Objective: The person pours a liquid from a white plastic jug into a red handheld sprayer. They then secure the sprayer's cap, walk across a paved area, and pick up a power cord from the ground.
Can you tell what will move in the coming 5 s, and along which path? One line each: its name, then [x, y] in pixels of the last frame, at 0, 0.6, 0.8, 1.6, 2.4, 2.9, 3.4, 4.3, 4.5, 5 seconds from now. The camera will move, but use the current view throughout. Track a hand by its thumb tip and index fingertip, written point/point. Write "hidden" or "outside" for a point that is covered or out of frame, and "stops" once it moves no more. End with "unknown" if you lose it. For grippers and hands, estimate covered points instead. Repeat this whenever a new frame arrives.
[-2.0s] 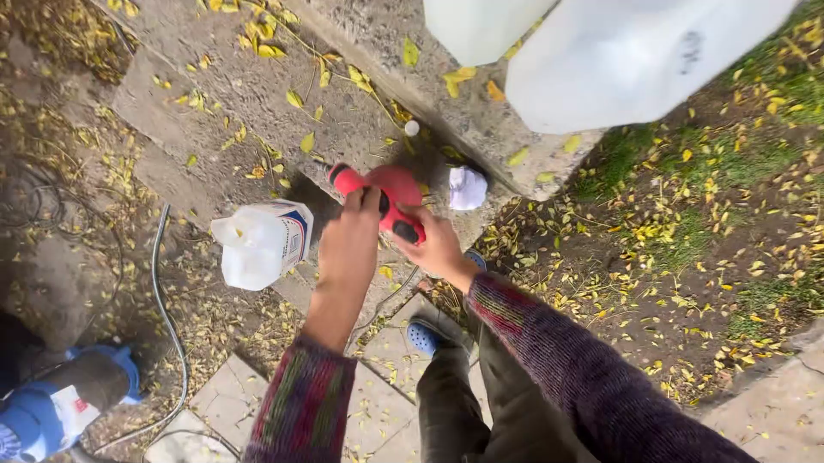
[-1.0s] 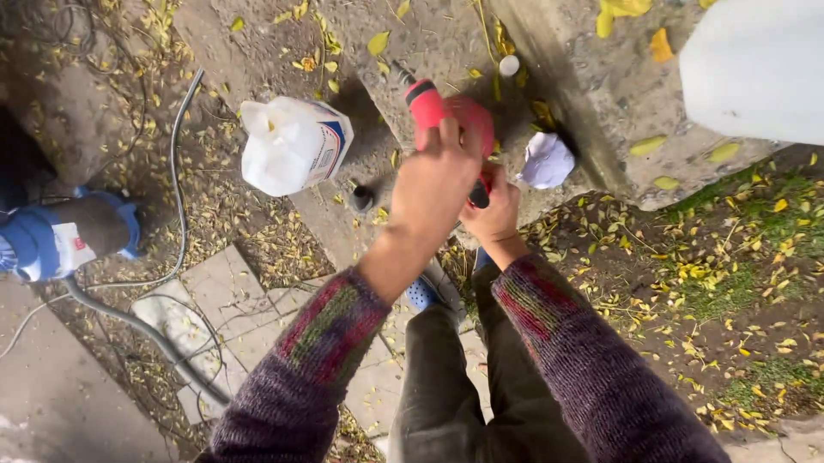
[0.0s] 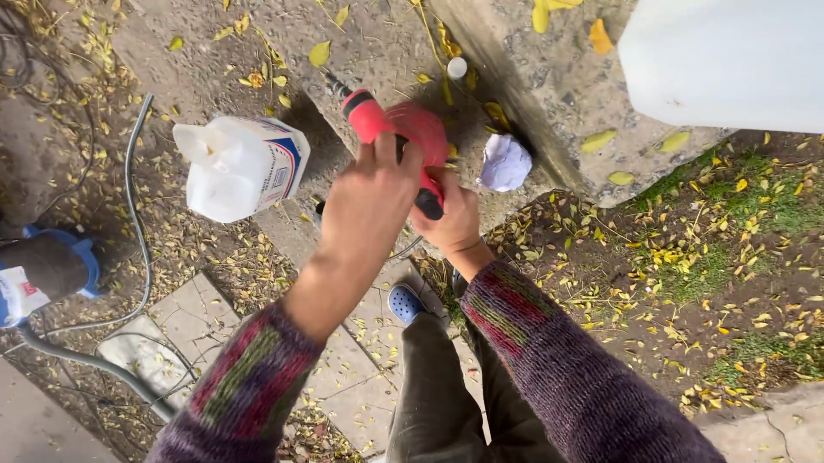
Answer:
red handheld sprayer: [404, 145] [404, 144] [402, 142] [401, 140] [393, 140] [393, 135] [396, 137] [391, 133] stops
left hand: [392, 172]/[397, 155] [387, 183]/[394, 163] [381, 173]/[377, 156] [408, 162]/[381, 141] [388, 167]/[387, 141] [393, 148]/[388, 131] [381, 151]/[381, 129] [380, 162]/[369, 143] [412, 158]/[366, 154] [409, 158]/[379, 155]

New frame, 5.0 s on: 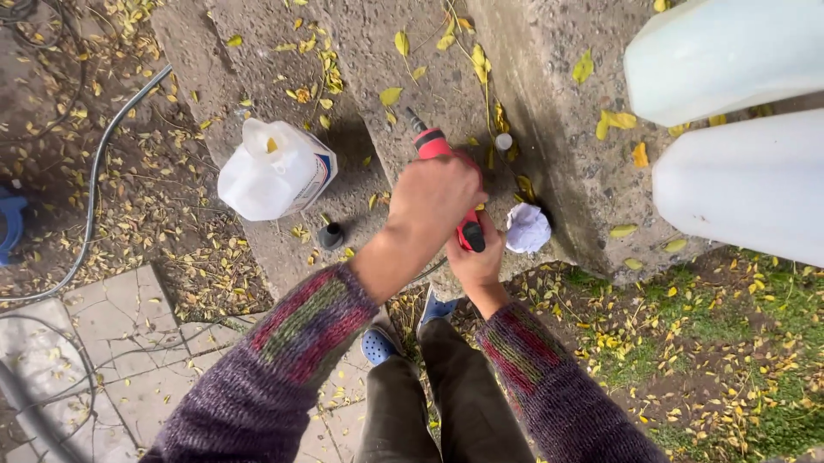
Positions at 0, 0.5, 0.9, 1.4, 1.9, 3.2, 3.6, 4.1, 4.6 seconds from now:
black screw cap: hidden [451, 200] [465, 202] [385, 135] [409, 144] stops
translucent plastic funnel: [265, 141] [265, 141] [265, 141] [265, 141] [260, 145] [433, 207] [448, 197] [456, 202] [456, 202]
left hand: [476, 204]/[448, 194] [429, 165]/[441, 147] [448, 232]/[474, 202] [384, 146]/[374, 114] [326, 238]/[324, 222] [432, 221]/[438, 202] [425, 225]/[448, 198] [413, 248]/[409, 209] [275, 203]/[251, 180]
right hand: [447, 222]/[463, 217] [454, 224]/[468, 224] [463, 227]/[472, 223] [458, 228]/[485, 217] [257, 186]/[249, 140] [386, 322]/[406, 288] [420, 297]/[421, 281] [478, 282]/[482, 275] [421, 283]/[421, 269]

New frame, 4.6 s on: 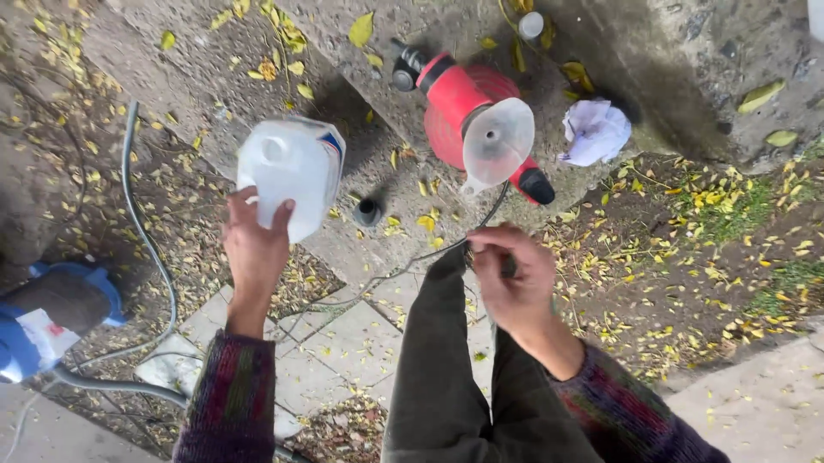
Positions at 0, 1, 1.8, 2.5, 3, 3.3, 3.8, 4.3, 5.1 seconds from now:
white plastic jug with printed label: [291, 177] [392, 292] [398, 324] [406, 305] [401, 295] [404, 300] [412, 309] [406, 316] [401, 326]
left hand: [289, 207]/[253, 194] [452, 280]/[432, 213] [491, 270]/[452, 217] [494, 258]/[456, 204] [448, 283]/[409, 209] [464, 284]/[428, 211] [486, 283]/[455, 216] [488, 276]/[446, 222] [495, 266]/[443, 228]
right hand: [481, 247]/[476, 235] [459, 305]/[437, 229] [483, 299]/[434, 228] [484, 286]/[441, 223] [468, 306]/[450, 224] [461, 305]/[449, 231] [459, 297]/[443, 227] [459, 292]/[442, 223] [476, 283]/[441, 227]

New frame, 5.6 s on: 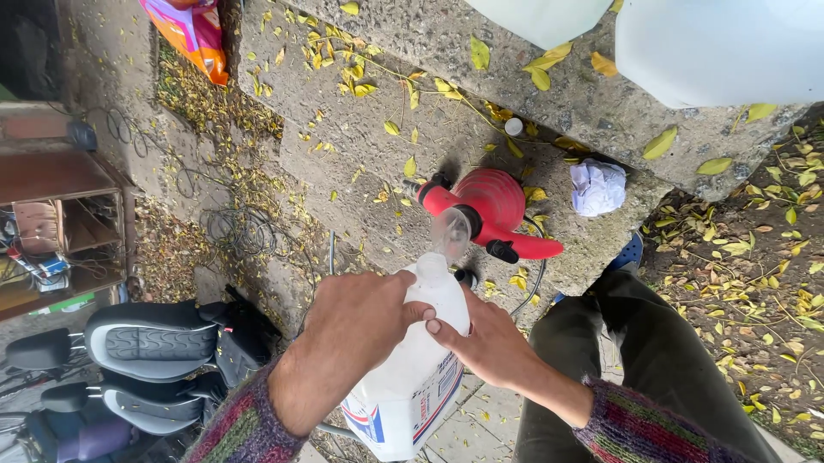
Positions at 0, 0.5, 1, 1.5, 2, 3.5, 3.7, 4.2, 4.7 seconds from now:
white plastic jug with printed label: [408, 363] [407, 365] [412, 369] [421, 355] [420, 351] [418, 358] stops
left hand: [429, 311]/[404, 294] [428, 314]/[403, 296] [433, 320]/[407, 301] [431, 318]/[414, 286] [428, 312]/[414, 279] [435, 313]/[410, 294] stops

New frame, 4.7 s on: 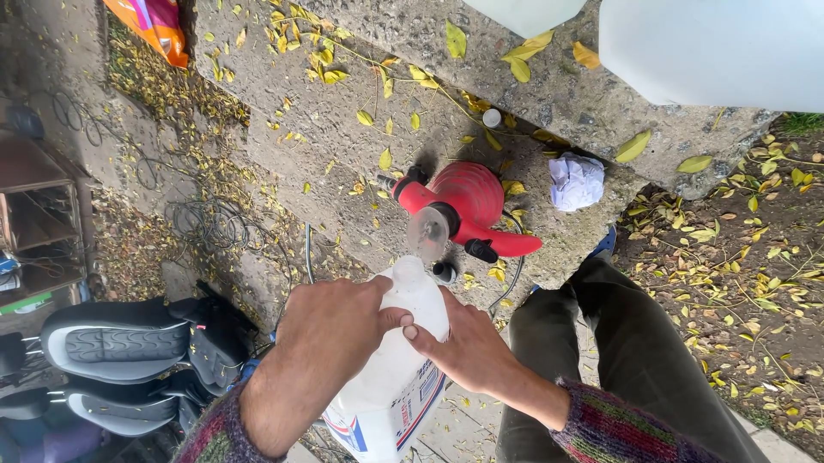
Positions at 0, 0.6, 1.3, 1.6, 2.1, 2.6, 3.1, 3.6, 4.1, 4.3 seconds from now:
white plastic jug with printed label: [389, 365] [390, 364] [395, 360] [396, 358] [390, 378] outside outside outside [352, 453] [342, 449]
left hand: [409, 317]/[386, 295] [408, 316]/[383, 295] [410, 312]/[388, 288] [409, 311]/[388, 290] [395, 372]/[372, 311] outside/[383, 437] outside outside outside/[341, 429] outside/[317, 418]
right hand: [402, 330]/[419, 294] [403, 327]/[422, 290] [405, 328]/[426, 293] [406, 325]/[425, 288] [395, 393]/[417, 309] outside/[420, 413] outside outside/[382, 412] outside/[379, 357] [379, 452]/[394, 317]

